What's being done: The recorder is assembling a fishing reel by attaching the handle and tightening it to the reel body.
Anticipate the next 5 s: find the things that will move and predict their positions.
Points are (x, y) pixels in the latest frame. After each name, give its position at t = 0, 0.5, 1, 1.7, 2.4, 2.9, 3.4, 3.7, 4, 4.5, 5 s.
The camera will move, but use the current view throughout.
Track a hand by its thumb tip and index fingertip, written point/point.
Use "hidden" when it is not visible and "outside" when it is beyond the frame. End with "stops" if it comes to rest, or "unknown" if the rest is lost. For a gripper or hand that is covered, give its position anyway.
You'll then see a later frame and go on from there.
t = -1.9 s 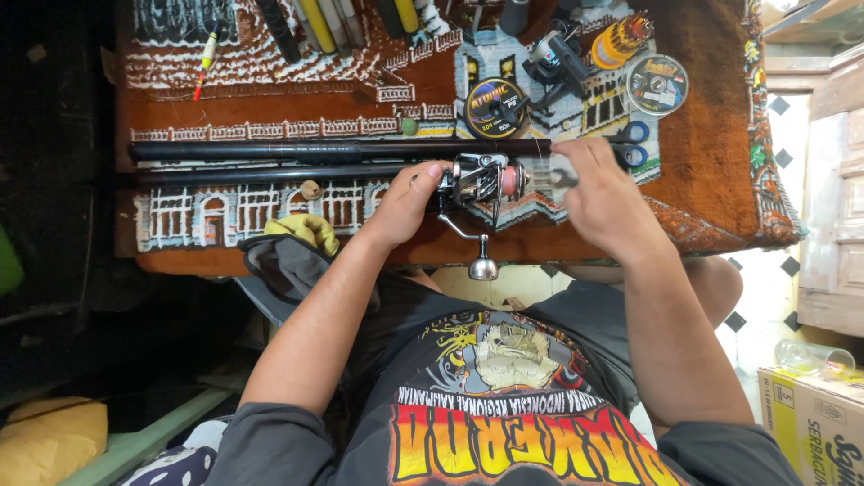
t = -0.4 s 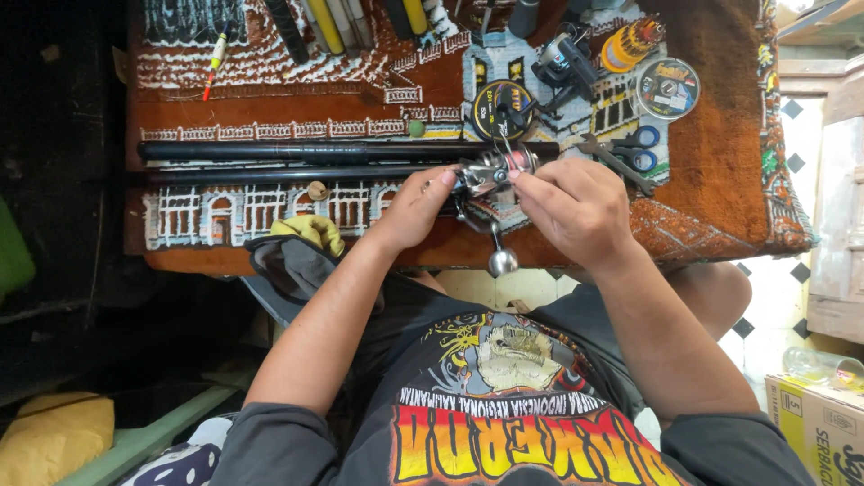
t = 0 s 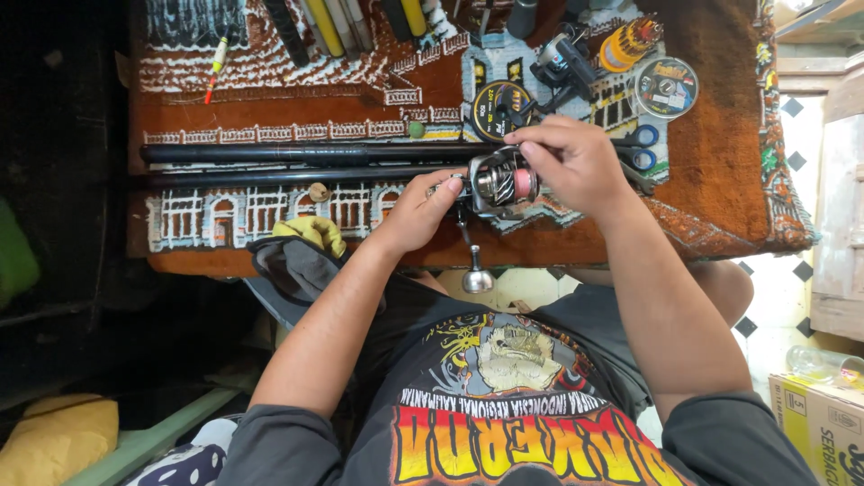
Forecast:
left hand: (461, 177)/(483, 171) (458, 169)/(485, 174) (464, 173)/(487, 180) (468, 172)/(484, 186) (462, 168)/(463, 201) (461, 167)/(463, 201) (457, 175)/(462, 203) (461, 165)/(466, 200) (461, 162)/(471, 198) (450, 175)/(455, 203) (457, 174)/(464, 200)
right hand: (528, 138)/(512, 140) (515, 228)/(528, 227) (519, 141)/(505, 140) (524, 165)/(527, 154) (522, 210)/(531, 203) (515, 200)/(531, 202) (523, 151)/(522, 156) (512, 175)/(523, 178) (519, 216)/(527, 207) (520, 201)/(541, 204) (530, 156)/(525, 149)

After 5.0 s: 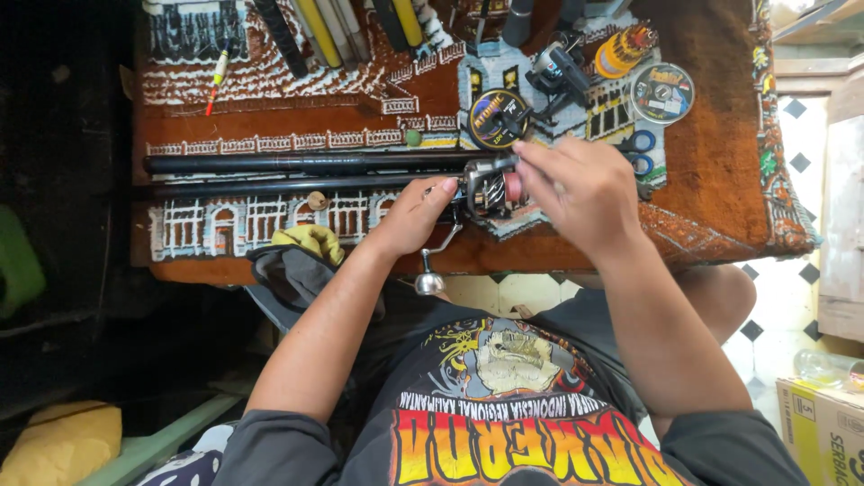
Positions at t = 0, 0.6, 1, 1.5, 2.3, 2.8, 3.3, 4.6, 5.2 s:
right hand: (523, 163)/(518, 155) (513, 228)/(519, 219) (516, 147)/(503, 149) (517, 217)/(525, 215) (514, 226)/(523, 223) (522, 186)/(517, 180) (519, 172)/(524, 160) (515, 220)/(528, 220) (520, 168)/(505, 172)

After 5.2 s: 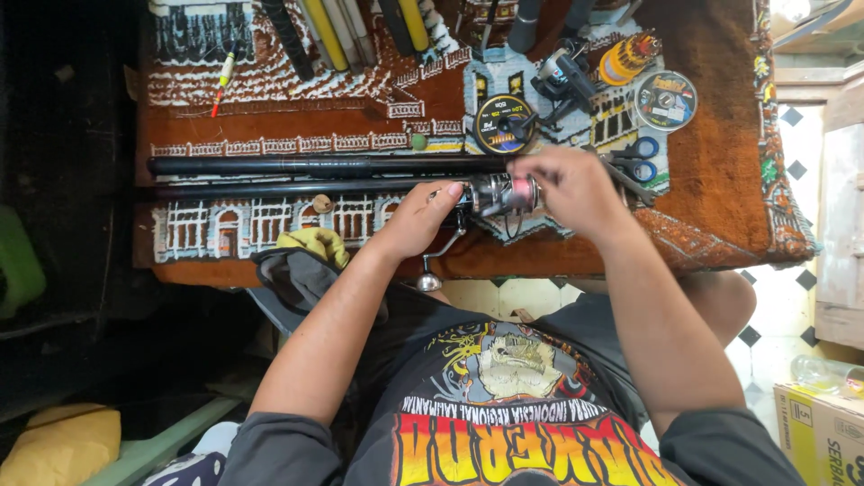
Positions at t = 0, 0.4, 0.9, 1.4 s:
right hand: (526, 172)/(512, 177) (529, 219)/(530, 221) (522, 233)/(533, 227) (530, 157)/(521, 151)

